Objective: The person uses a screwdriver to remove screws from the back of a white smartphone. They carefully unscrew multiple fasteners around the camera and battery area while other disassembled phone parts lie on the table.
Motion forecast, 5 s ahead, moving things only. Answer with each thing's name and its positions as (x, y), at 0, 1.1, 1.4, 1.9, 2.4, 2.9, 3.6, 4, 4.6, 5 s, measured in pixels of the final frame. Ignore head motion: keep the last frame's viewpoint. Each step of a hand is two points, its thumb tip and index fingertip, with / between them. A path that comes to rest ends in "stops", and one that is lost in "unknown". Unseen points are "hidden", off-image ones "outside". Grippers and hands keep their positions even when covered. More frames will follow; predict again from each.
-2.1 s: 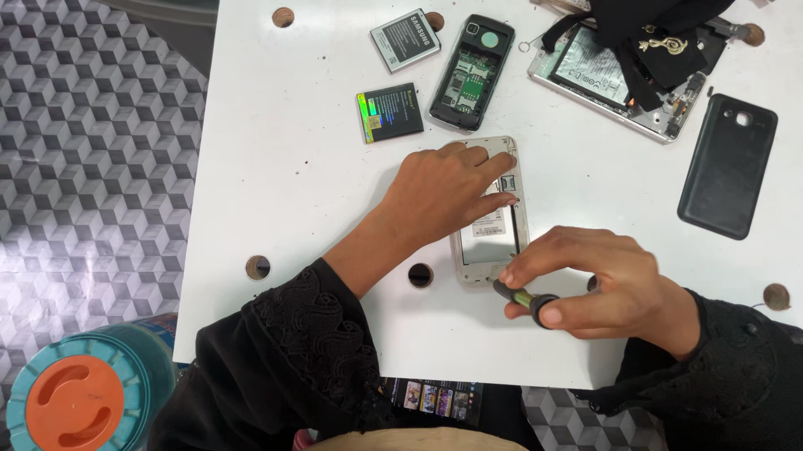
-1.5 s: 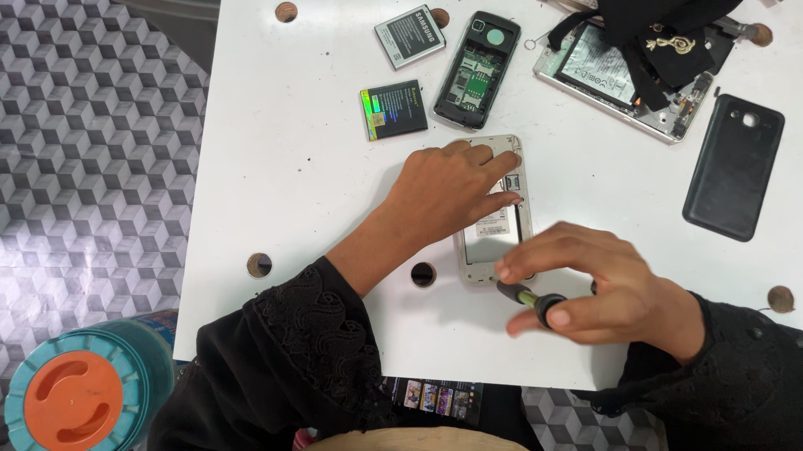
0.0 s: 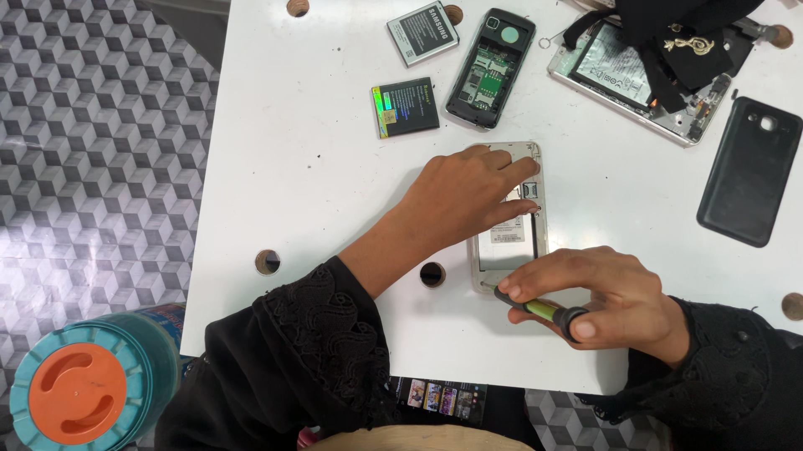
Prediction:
green and black screwdriver: (541, 308) (511, 290) (535, 286) (529, 292) (524, 292) (535, 293) (528, 296) (519, 305) (518, 292) (507, 306)
right hand: (579, 324)/(526, 293) (512, 322)/(530, 297) (546, 297)/(568, 278) (527, 309)/(556, 277) (513, 319)/(547, 300) (540, 306)/(557, 283) (532, 313)/(546, 300) (501, 325)/(533, 308) (521, 310)/(538, 292) (505, 336)/(531, 319)

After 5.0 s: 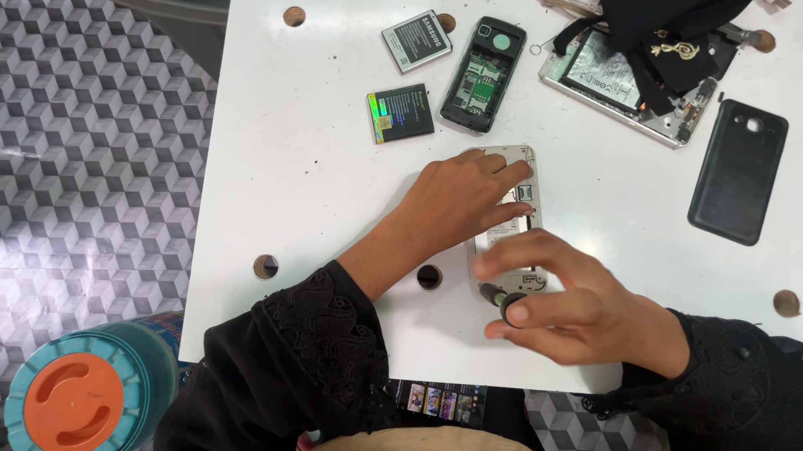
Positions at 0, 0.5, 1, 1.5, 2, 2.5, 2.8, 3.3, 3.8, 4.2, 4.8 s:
green and black screwdriver: (499, 298) (508, 298) (522, 304) (528, 307) (533, 318) (526, 306) (523, 305) (521, 307) (522, 308) (520, 307) (523, 301)
right hand: (499, 329)/(522, 308) (490, 313)/(520, 292) (502, 320)/(530, 303) (502, 321)/(540, 304) (504, 325)/(543, 319) (499, 320)/(541, 307) (499, 318)/(534, 305) (500, 321)/(530, 308) (500, 319)/(533, 309) (499, 317)/(529, 307) (500, 313)/(532, 299)

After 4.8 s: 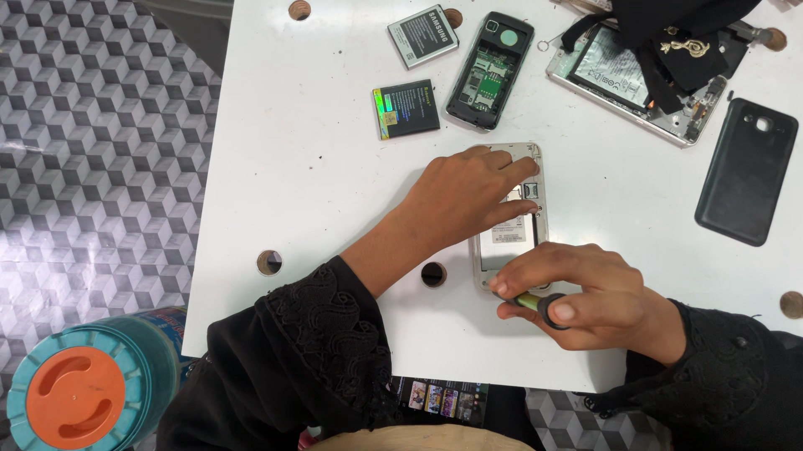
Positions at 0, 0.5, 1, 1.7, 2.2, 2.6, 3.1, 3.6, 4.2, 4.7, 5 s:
green and black screwdriver: (528, 301) (525, 303) (524, 285) (521, 287) (514, 286) (521, 288) (526, 287) (569, 264) (563, 290) (573, 289) (603, 273)
right hand: (504, 313)/(539, 299) (501, 313)/(532, 300) (523, 307)/(531, 284) (511, 308)/(546, 275) (494, 304)/(532, 265) (509, 299)/(538, 267) (512, 299)/(543, 267) (547, 287)/(595, 238) (534, 307)/(577, 272) (543, 307)/(593, 267) (570, 295)/(612, 238)

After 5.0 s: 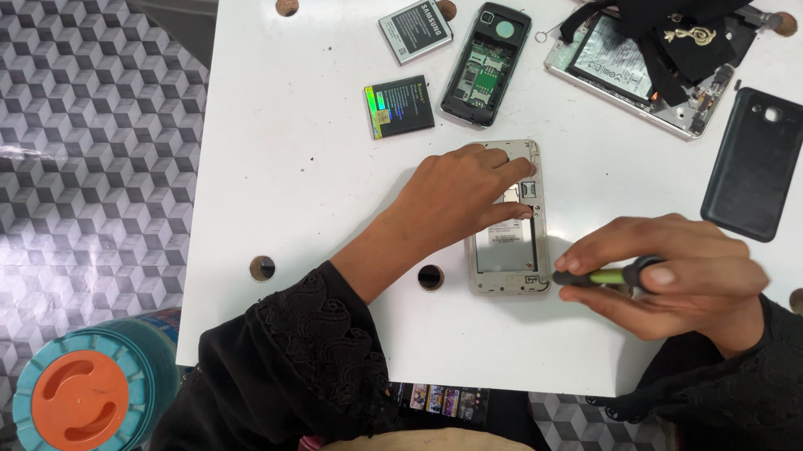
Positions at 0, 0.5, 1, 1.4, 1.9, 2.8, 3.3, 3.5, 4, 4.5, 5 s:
white smartphone with open back: (506, 217) (505, 219) (507, 231) (508, 231) (506, 231) (506, 231) (506, 231) (506, 231) (507, 233) (511, 236) (528, 289)
green and black screwdriver: (604, 277) (599, 271) (585, 306) (581, 307) (579, 311) (577, 326) (569, 310) (569, 321) (581, 310) (618, 275) (630, 197)
left hand: (525, 215)/(528, 170) (526, 219)/(525, 174) (527, 229)/(528, 180) (530, 231)/(531, 179) (530, 231)/(528, 180) (528, 230)/(528, 181) (529, 229)/(528, 182) (528, 230)/(527, 180) (529, 232)/(529, 182) (527, 237)/(537, 177) (516, 290)/(538, 211)
right hand: (571, 298)/(612, 242) (567, 290)/(618, 230) (554, 325)/(610, 285) (552, 322)/(597, 287) (549, 326)/(594, 291) (561, 341)/(592, 327) (570, 321)/(571, 313) (571, 321)/(566, 324) (555, 330)/(584, 291) (579, 288)/(645, 251) (590, 217)/(682, 163)

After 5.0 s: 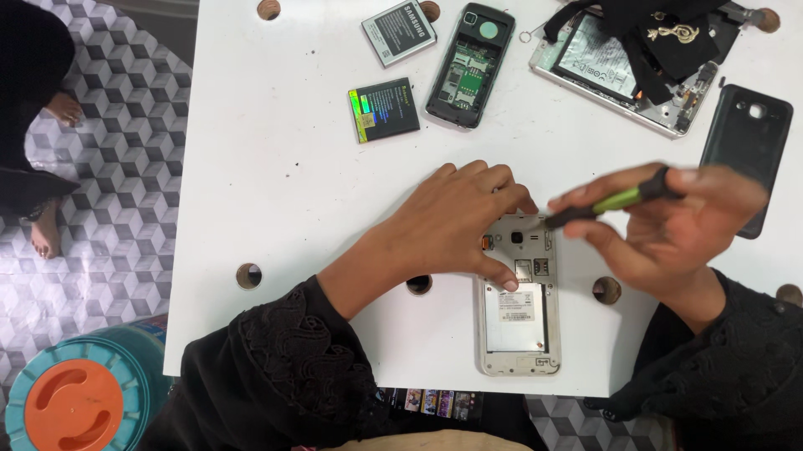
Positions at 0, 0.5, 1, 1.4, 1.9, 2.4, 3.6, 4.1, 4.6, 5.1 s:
green and black screwdriver: (612, 203) (586, 236) (582, 243) (568, 247) (563, 254) (564, 243) (563, 251) (570, 248) (568, 248) (561, 241)
left hand: (505, 295)/(525, 215) (500, 276)/(518, 220) stops
right hand: (574, 222)/(661, 169) (554, 260)/(617, 204) (554, 264)/(596, 206) (541, 269)/(574, 230) (556, 281)/(591, 241) (566, 266)/(602, 229) (543, 284)/(579, 235) (577, 263)/(594, 237) (559, 279)/(588, 234) (536, 270)/(577, 225)

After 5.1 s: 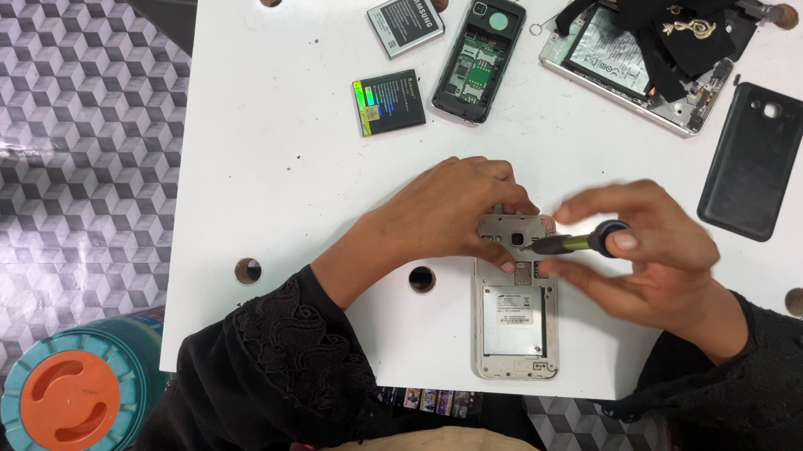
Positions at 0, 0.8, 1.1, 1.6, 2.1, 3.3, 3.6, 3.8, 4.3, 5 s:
green and black screwdriver: (575, 243) (586, 244) (593, 245) (613, 215) (609, 210) (613, 214) (612, 209) stops
left hand: (502, 277)/(523, 219) (504, 278)/(526, 220) (504, 275)/(525, 221) (505, 280)/(524, 222) (505, 280)/(522, 223) (505, 278)/(523, 224) (505, 279)/(526, 221) (518, 251)/(526, 224) (511, 264)/(510, 260) (493, 240)/(487, 209)
right hand: (547, 272)/(595, 228) (563, 272)/(608, 222) (569, 267)/(614, 217) (586, 235)/(660, 192) (593, 231)/(635, 194) (604, 232)/(671, 197) (614, 230)/(668, 190) (599, 228)/(666, 186) (591, 238)/(671, 193) (595, 219)/(653, 187)

